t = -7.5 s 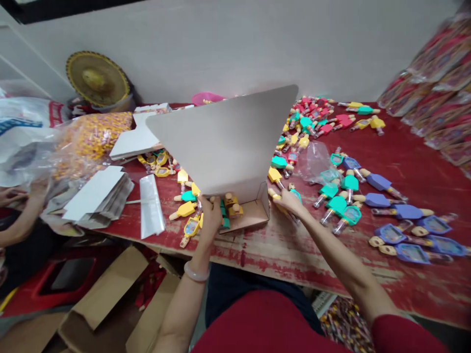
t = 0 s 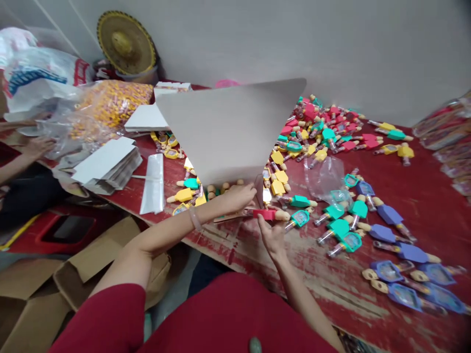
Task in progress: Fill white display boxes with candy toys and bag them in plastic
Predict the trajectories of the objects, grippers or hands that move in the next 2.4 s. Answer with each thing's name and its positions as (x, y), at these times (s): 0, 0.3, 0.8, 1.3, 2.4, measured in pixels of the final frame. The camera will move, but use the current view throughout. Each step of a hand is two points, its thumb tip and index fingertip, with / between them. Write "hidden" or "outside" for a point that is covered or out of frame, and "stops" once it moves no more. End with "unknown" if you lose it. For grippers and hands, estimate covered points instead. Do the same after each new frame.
white display box with printed lid: (227, 169) (227, 169) (225, 168) (217, 165) (218, 165)
red candy toy: (268, 215) (259, 199) (254, 195) (258, 182) hidden
right hand: (261, 216)/(270, 210) (254, 203)/(267, 196) (253, 200)/(264, 190) (275, 198)/(281, 184) unknown

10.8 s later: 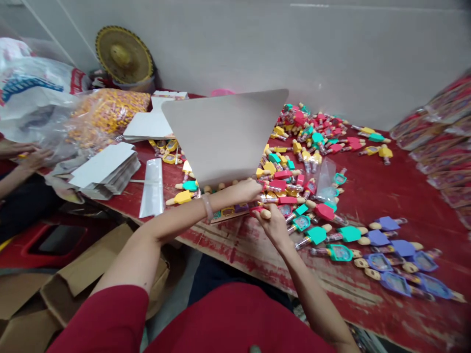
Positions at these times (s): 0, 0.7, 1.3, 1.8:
white display box with printed lid: (224, 172) (246, 223) (232, 195) (233, 196)
left hand: (265, 190)/(260, 189) (218, 232)/(205, 205) (210, 218)/(209, 214) (211, 219)/(212, 215)
right hand: (256, 207)/(262, 207) (280, 211)/(273, 215) (260, 204)/(260, 203) (266, 204)/(263, 202)

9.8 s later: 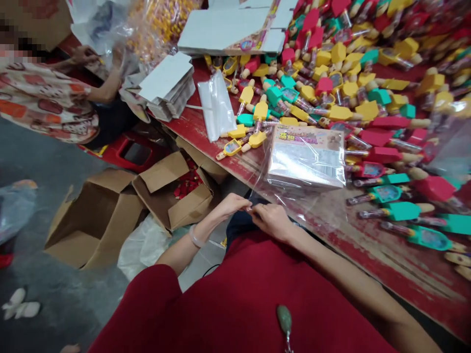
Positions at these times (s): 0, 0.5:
left hand: (252, 202)/(250, 210) (239, 187)/(249, 176)
right hand: (258, 215)/(258, 217) (368, 283)/(366, 287)

